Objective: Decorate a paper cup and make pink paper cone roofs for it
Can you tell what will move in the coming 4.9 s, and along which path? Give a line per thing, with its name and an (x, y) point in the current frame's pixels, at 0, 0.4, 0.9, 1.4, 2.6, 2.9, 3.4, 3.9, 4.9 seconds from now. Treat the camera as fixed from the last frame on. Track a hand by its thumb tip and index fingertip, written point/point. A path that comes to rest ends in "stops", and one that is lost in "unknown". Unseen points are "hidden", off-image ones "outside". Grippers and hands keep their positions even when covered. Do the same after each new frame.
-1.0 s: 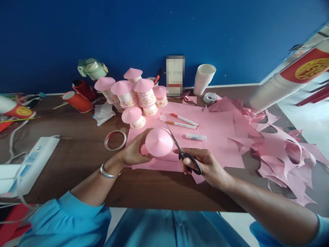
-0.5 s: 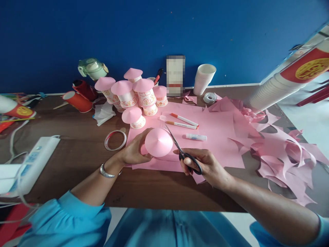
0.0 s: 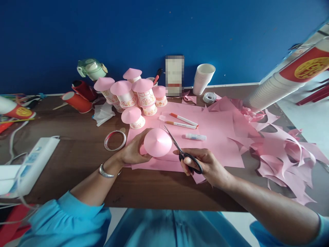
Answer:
paper cup with pink cone roof: (157, 142) (157, 142) (156, 142) (156, 142) (162, 145) stops
black-handled scissors: (184, 154) (184, 154) (185, 153) (186, 152) (222, 124) (224, 127) stops
left hand: (152, 155)/(157, 131) (152, 154)/(157, 130) (152, 153)/(157, 130) (155, 153)/(157, 131) (161, 162)/(161, 134) (149, 151)/(147, 136) (154, 144)/(149, 150) (158, 145)/(151, 148) (155, 141)/(151, 142)
right hand: (183, 157)/(171, 155) (183, 157)/(172, 157) (184, 157)/(172, 157) (184, 153)/(176, 151) (229, 127)/(225, 129) (208, 135)/(205, 125) (160, 151)/(154, 139) (158, 154)/(154, 139) (160, 151)/(159, 130)

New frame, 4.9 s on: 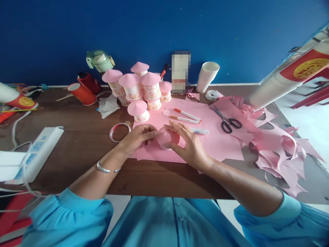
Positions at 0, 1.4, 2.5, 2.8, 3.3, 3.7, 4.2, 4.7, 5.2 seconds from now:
paper cup with pink cone roof: (168, 137) (167, 138) (167, 138) (167, 138) (168, 138) (171, 139) (170, 140) (166, 138) (165, 126)
left hand: (161, 131)/(156, 134) (159, 126)/(156, 132) (163, 128)/(155, 137) (162, 128)/(154, 137) (169, 141)/(168, 113) (180, 143)/(190, 127) (180, 144)/(189, 126) (164, 154)/(165, 122) (174, 139)/(164, 119)
right hand: (166, 142)/(165, 121) (169, 142)/(168, 123) (171, 140)/(168, 122) (168, 142)/(165, 125) (197, 125)/(202, 102) (197, 121)/(197, 102) (197, 121)/(198, 102) (196, 120)/(197, 103) (192, 121)/(191, 107)

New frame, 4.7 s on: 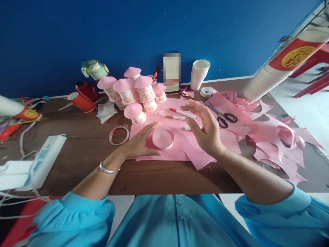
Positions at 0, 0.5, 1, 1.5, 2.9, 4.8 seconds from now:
paper cup with pink cone roof: (162, 138) (160, 126) (162, 116) (161, 124) (112, 115) (116, 115)
left hand: (161, 154)/(161, 122) (169, 138)/(159, 120) (179, 127)/(165, 115) (176, 134)/(171, 127) (121, 122)/(112, 114) (126, 121)/(115, 111)
right hand: (188, 118)/(186, 102) (184, 119)/(183, 106) (169, 135)/(169, 119) (168, 135)/(167, 121) (169, 140)/(162, 135) (169, 141)/(163, 138)

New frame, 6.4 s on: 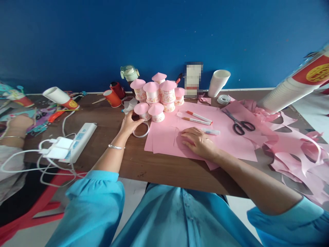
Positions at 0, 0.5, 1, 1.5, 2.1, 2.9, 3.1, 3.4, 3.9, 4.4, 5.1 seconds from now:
thin tape roll: (141, 129) (141, 129) (141, 129) (141, 129) (141, 129) (141, 129) (141, 129) (141, 129) (141, 129) (140, 131) (184, 141)
left hand: (144, 120)/(138, 111) (144, 119)/(139, 113) (148, 119)/(142, 109) (148, 121)/(138, 110) (145, 120)/(140, 111) (146, 118)/(137, 107) (145, 118)/(138, 106) (145, 118)/(139, 106) (141, 118)/(136, 108) (136, 126)/(137, 126) (180, 132)/(182, 133)
right hand: (184, 140)/(178, 136) (185, 140)/(179, 137) (185, 139)/(179, 136) (185, 139)/(179, 135) (185, 139)/(179, 137) (185, 140)/(180, 138) (185, 140)/(180, 137) (185, 140)/(179, 137) (185, 140)/(179, 137) (185, 139)/(179, 136) (201, 126)/(199, 125)

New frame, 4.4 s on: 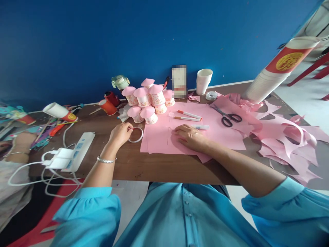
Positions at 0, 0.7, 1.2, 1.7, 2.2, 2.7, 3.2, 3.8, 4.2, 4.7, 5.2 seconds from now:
thin tape roll: (135, 134) (177, 139) stops
white glue stick: (202, 127) (202, 127) (202, 127) (202, 127) hidden hidden hidden hidden (228, 110) (194, 121) (192, 124)
clear glue stick cap: (172, 115) (172, 115) (172, 115) (172, 115) (172, 115) (172, 115) (172, 115) (169, 114) (183, 115) (185, 120) hidden
white marker with red cap: (189, 115) (188, 113) (190, 111) (193, 105) stops
white marker with orange cap: (187, 119) (185, 117) (188, 114) (195, 106) stops
left hand: (132, 130)/(133, 130) (172, 131)/(174, 132) (172, 129)/(176, 126) (170, 127)/(173, 126) (163, 127)/(165, 127) (140, 134)/(143, 134) (156, 127)/(161, 122) (169, 116)/(171, 113) (184, 118)/(184, 114) (189, 123)/(188, 120) (195, 127)/(192, 122)
right hand: (178, 138)/(172, 135) (192, 123)/(190, 123) (190, 123)/(186, 118) (213, 114)/(210, 113) (226, 124)/(215, 121) (206, 111)/(201, 111) (200, 105)/(198, 107) (227, 118)/(228, 119) (221, 114)/(219, 110) (196, 126)/(192, 122) (194, 130)/(193, 125)

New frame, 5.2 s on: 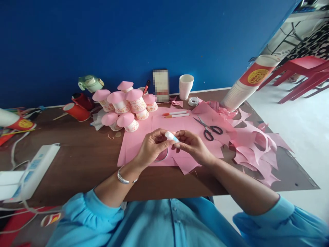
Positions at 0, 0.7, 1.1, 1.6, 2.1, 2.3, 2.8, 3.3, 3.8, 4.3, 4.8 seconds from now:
white glue stick: (172, 138) (171, 137) (171, 137) (171, 138) (170, 137) (170, 137) (177, 130) (175, 134) (173, 137) (174, 139) (194, 117)
clear glue stick cap: hidden hidden hidden hidden hidden hidden (160, 131) (160, 134) (164, 137) (167, 139) (189, 115)
left hand: (175, 142)/(172, 135) (172, 141)/(170, 135) (173, 142)/(171, 135) (173, 142)/(171, 136) (172, 139)/(161, 139) (173, 140)/(162, 139) (163, 134)/(164, 129) (165, 136)/(164, 129) (159, 139)/(164, 122) (158, 140)/(166, 124) (165, 137)/(167, 122)
right hand: (175, 145)/(173, 138) (179, 137)/(179, 152) (180, 137)/(179, 148) (179, 137)/(180, 154) (174, 144)/(175, 143) (176, 141)/(174, 142) (182, 135)/(184, 133) (180, 137)/(180, 135) (177, 139)/(178, 137) (179, 142)/(173, 139) (196, 122)/(193, 118)

